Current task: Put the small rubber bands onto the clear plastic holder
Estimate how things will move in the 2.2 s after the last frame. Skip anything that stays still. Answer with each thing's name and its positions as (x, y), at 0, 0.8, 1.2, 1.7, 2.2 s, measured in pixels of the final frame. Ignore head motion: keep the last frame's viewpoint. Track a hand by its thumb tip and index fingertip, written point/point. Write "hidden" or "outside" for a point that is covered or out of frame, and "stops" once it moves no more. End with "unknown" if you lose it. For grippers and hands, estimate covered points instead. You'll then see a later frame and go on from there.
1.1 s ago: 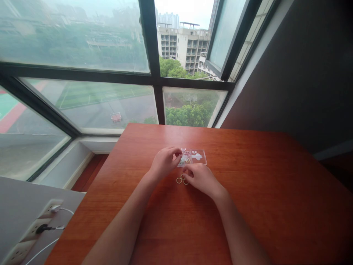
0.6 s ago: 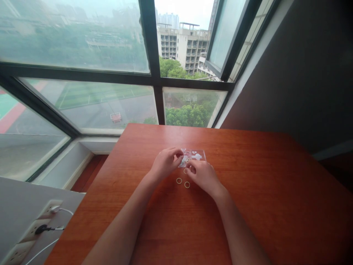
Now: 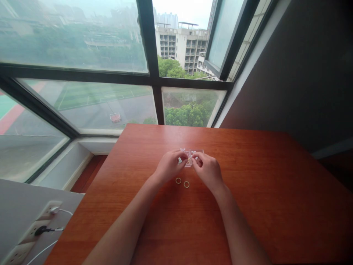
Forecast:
small pale rubber band: (178, 180) (178, 180) (181, 180) (182, 180) (190, 161)
left hand: (186, 161)/(187, 162) (179, 157)/(182, 158) (180, 158)/(182, 158) (180, 158)/(182, 159) (186, 160)/(187, 162)
right hand: (194, 160)/(193, 160) (182, 178)/(183, 179) (186, 173)/(185, 175) (185, 179)/(185, 179) (193, 160)/(192, 161)

